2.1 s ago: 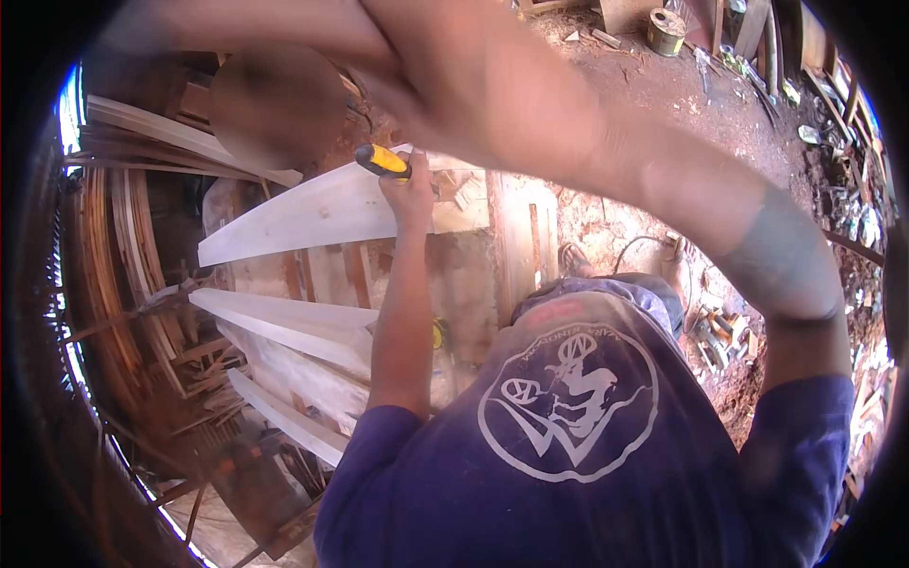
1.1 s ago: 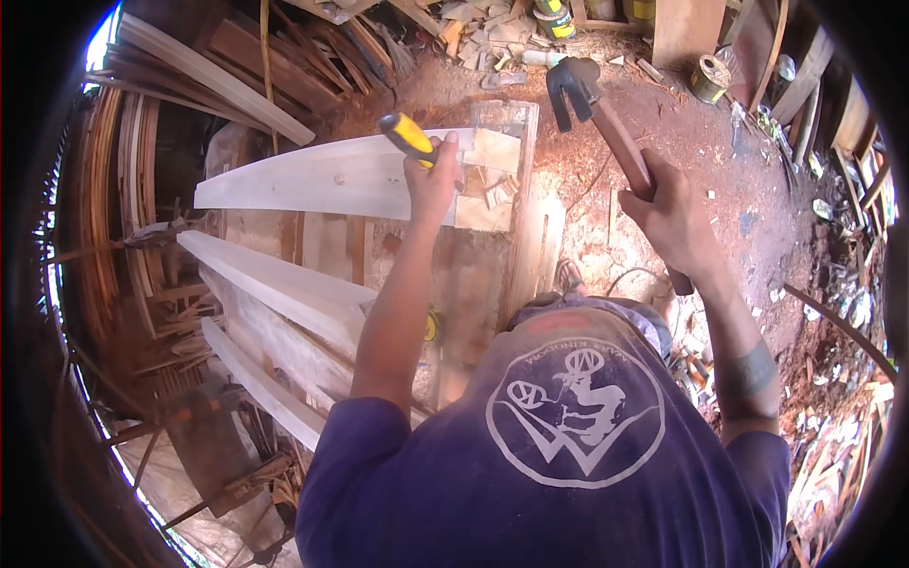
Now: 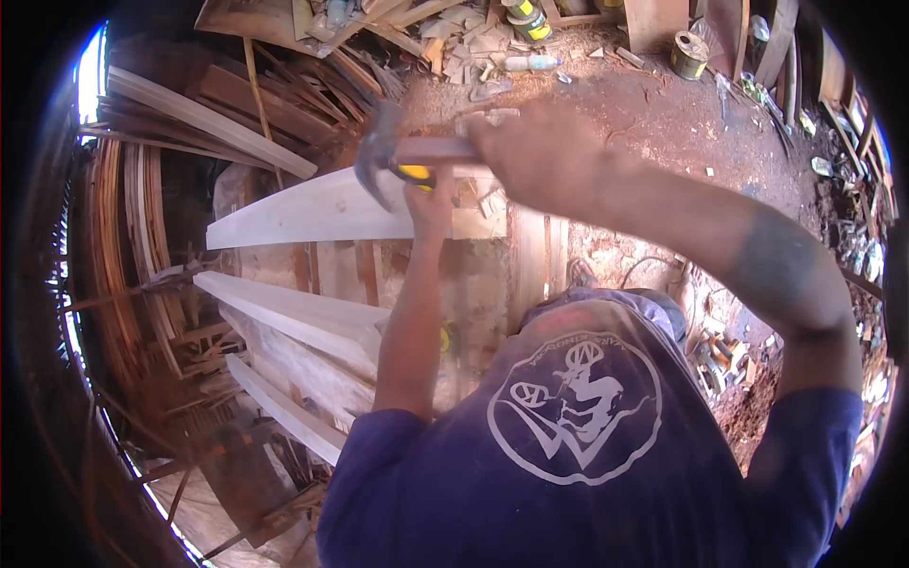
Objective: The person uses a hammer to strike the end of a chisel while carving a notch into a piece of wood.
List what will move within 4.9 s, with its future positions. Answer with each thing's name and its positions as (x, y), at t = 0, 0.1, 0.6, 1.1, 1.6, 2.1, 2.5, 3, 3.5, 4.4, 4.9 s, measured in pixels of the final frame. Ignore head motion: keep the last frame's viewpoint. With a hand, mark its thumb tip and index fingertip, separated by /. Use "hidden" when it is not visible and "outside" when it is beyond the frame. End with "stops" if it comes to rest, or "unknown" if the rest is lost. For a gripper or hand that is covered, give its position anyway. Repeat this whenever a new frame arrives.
claw hammer with wooden handle: (447, 149) (449, 132) (549, 93) (537, 99) (431, 52) (266, 31) (479, 122) (527, 108) (380, 106) (564, 104) (513, 108)
chisel with yellow and black handle: (423, 176) (418, 179) (424, 137) (411, 198) (416, 186) (416, 186) (428, 190) (410, 187) (411, 180) (421, 210) (419, 172)
left hand: (444, 162)/(440, 187) (442, 164)/(438, 186) (448, 129)/(441, 150) (428, 166)/(425, 194) (435, 163)/(432, 189) (436, 168)/(434, 182) (449, 173)/(446, 193) (428, 161)/(428, 188) (435, 160)/(434, 184) (444, 182)/(443, 204) (443, 152)/(438, 176)
right hand: (505, 158)/(491, 130) (517, 142)/(501, 115) (589, 150)/(594, 133) (581, 149)/(583, 137) (498, 80)/(504, 65) (390, 67)/(366, 19) (544, 155)/(539, 133) (562, 145)/(570, 131) (468, 138)/(446, 87) (605, 146)/(606, 130) (580, 142)/(569, 121)

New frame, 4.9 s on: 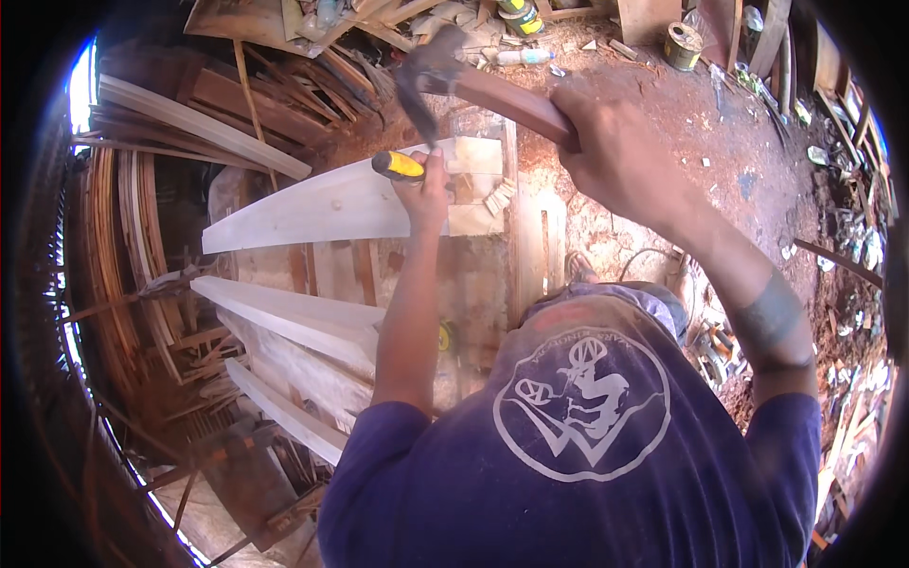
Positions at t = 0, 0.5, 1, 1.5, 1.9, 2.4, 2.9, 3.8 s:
claw hammer with wooden handle: (508, 102) (436, 127) (488, 111) (540, 85) (446, 46) (225, 26) (551, 93) (452, 160)
chisel with yellow and black handle: (413, 170) (414, 173) (422, 192) (401, 184) (400, 179) (395, 185) (414, 228) (411, 197)
left hand: (436, 150)/(432, 174) (437, 155)/(435, 173) (443, 177)/(441, 196) (425, 157)/(427, 176) (427, 159)/(428, 172) (425, 163)/(415, 155) (436, 193)/(439, 203) (439, 169)/(438, 167)
right hand: (577, 134)/(565, 114) (515, 142)/(499, 110) (559, 151)/(549, 131) (592, 137)/(586, 121) (445, 91)/(428, 52) (369, 94)/(352, 26) (602, 146)/(594, 125) (504, 170)/(485, 138)

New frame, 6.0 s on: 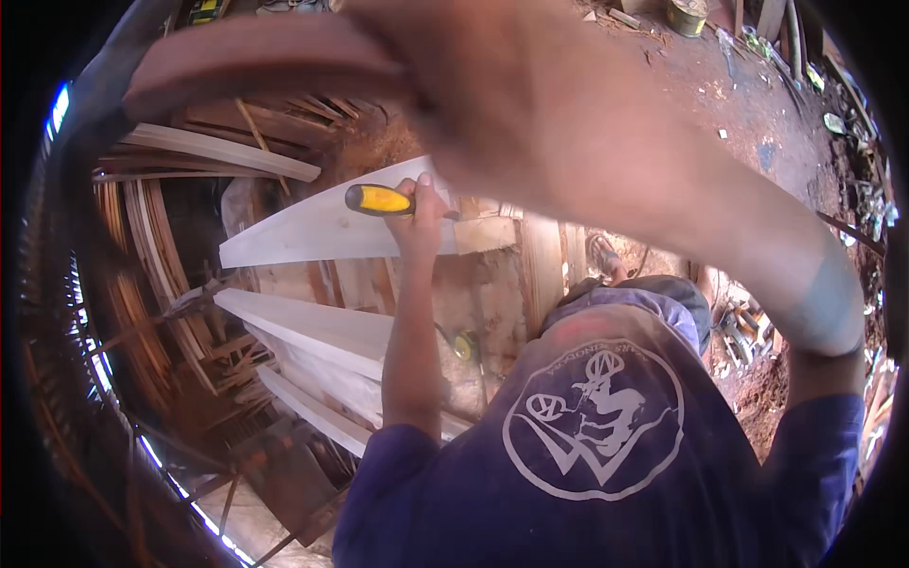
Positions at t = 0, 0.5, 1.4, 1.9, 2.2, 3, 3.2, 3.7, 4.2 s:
claw hammer with wooden handle: (263, 57) (356, 151) (451, 170) (712, 203) (726, 206) (745, 236) (813, 264) (811, 273) (767, 250)
chisel with yellow and black handle: (399, 203) (404, 197) (416, 193) (412, 210) (420, 132) (577, 176) (578, 170) (575, 171) (567, 176)
left hand: (428, 180)/(427, 203) (431, 174)/(430, 199) (437, 173)/(436, 198) (434, 181)/(432, 204) (454, 115)/(445, 142) (566, 179)/(565, 166) (564, 177)/(564, 162) (560, 175)/(565, 159) (549, 185)/(550, 168)
right hand: (464, 92)/(445, 55) (437, 147)/(413, 107) (537, 191)/(512, 158) (705, 240)/(711, 233) (707, 244)/(719, 250) (724, 259)/(727, 265) (767, 243)/(768, 253) (775, 243)/(767, 254) (725, 243)/(725, 251)

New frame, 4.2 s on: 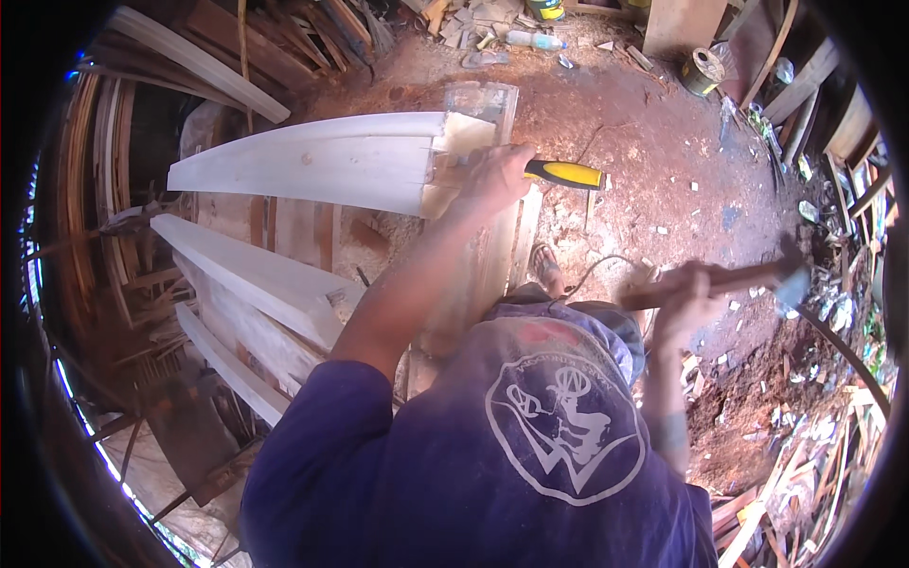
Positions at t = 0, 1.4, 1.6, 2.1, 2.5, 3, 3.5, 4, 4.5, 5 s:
claw hammer with wooden handle: (724, 281) (743, 283) (800, 332) (688, 284) (741, 323) (688, 278) (701, 254) (694, 270) (779, 372) (697, 301)
chisel with yellow and black handle: (545, 170) (541, 180) (543, 185) (551, 179) (549, 180) (526, 172) (432, 112) (545, 189) stops
left hand: (525, 174)/(531, 159) (536, 183)/(539, 172) (537, 179)/(538, 171) (545, 180)/(544, 168) (536, 181)/(539, 169) (514, 172)/(515, 161) (459, 105)/(452, 122) (535, 192)/(538, 175) stops
right hand: (685, 267)/(684, 274) (716, 282)/(717, 284) (778, 296)/(778, 299) (661, 282)/(661, 284) (705, 286)/(703, 289) (648, 274)/(647, 279) (667, 268)/(671, 278) (661, 281)/(667, 287) (757, 313)/(753, 318) (673, 295)/(671, 297)

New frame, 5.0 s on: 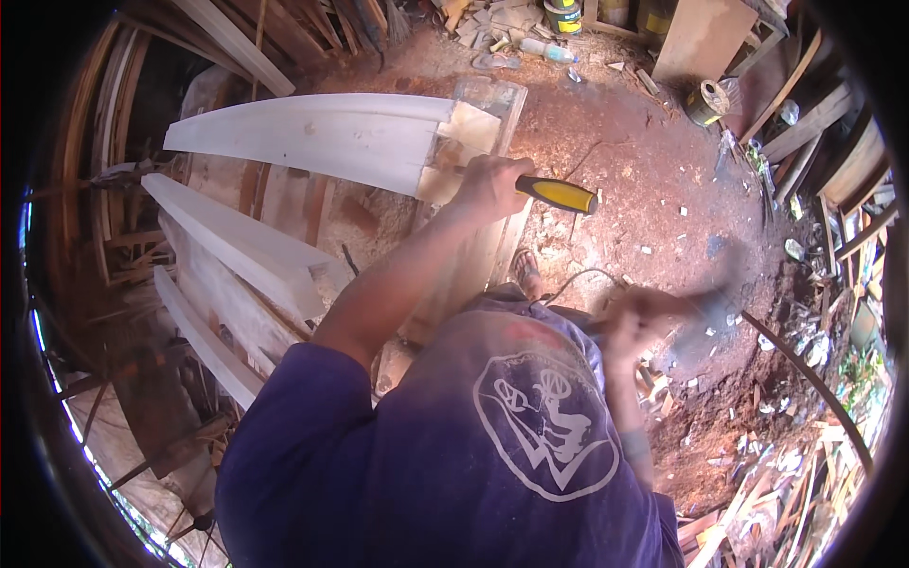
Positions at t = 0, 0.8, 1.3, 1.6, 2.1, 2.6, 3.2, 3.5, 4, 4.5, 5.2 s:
claw hammer with wooden handle: (675, 305) (718, 313) (637, 266) (661, 240) (590, 110) (365, 39) (349, 61) (392, 118) (589, 52) (671, 147) (648, 198)
chisel with yellow and black handle: (537, 187) (525, 183) (427, 112) (345, 113) (373, 129) (388, 134) (387, 142) (388, 144) (377, 149) (365, 175) (398, 248)
left hand: (521, 190)/(529, 177) (513, 182)/(512, 174) (444, 112)/(438, 122) (371, 83)/(369, 116) (405, 113)/(401, 135) (414, 117)/(409, 142) (415, 124)/(411, 148) (418, 128)/(416, 146) (390, 127)/(385, 137) (352, 161)/(352, 168) (417, 245)/(412, 237)
right hand: (652, 297)/(650, 300) (663, 287)/(661, 295) (618, 286)/(621, 289) (637, 262)/(641, 269) (594, 152)/(607, 149) (443, 59)/(443, 41) (439, 76)/(427, 49) (453, 117)/(439, 85) (612, 118)/(623, 108) (646, 190)/(664, 198) (626, 232)/(641, 240)

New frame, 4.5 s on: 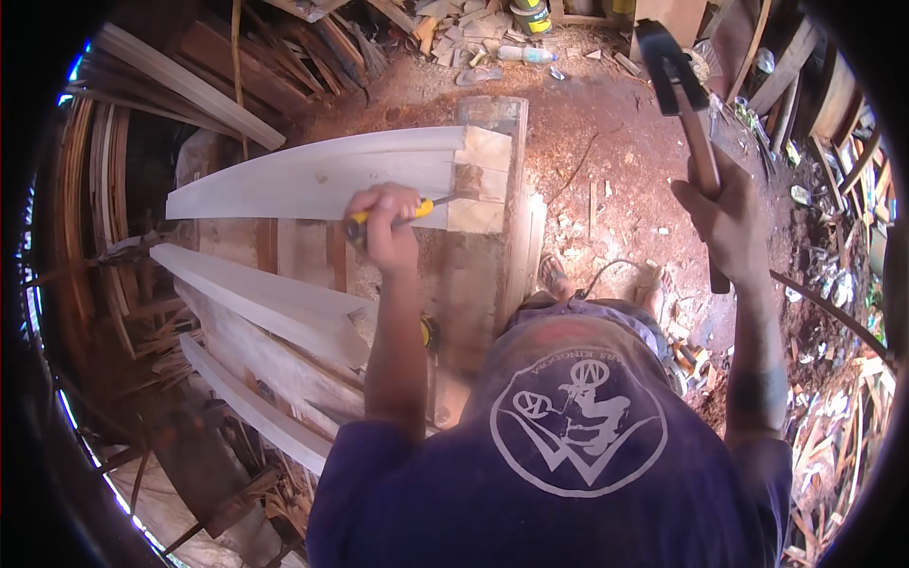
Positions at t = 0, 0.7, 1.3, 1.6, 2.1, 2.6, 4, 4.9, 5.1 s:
claw hammer with wooden handle: (696, 142) (678, 192) (687, 201) (662, 171) (495, 147) (692, 140) (464, 191) (558, 119) outside
chisel with yellow and black handle: (405, 212) (448, 280) (385, 215) (434, 161) (427, 150) (403, 201) (417, 151) (430, 144) (425, 146)
left hand: (389, 199)/(390, 207) (467, 273)/(460, 266) (398, 191)/(396, 196) (459, 144)/(452, 158) (454, 139)/(446, 152) (421, 174)/(422, 195) (448, 148)/(441, 146) (453, 135)/(448, 147) (448, 134)/(439, 137)
right hand: (682, 187)/(697, 191) (664, 227)/(679, 233) (666, 234)/(679, 240) (667, 214)/(680, 212) (572, 163)/(568, 136) (692, 183)/(700, 177) (547, 197)/(537, 168) (624, 183)/(627, 163) (525, 34)/outside

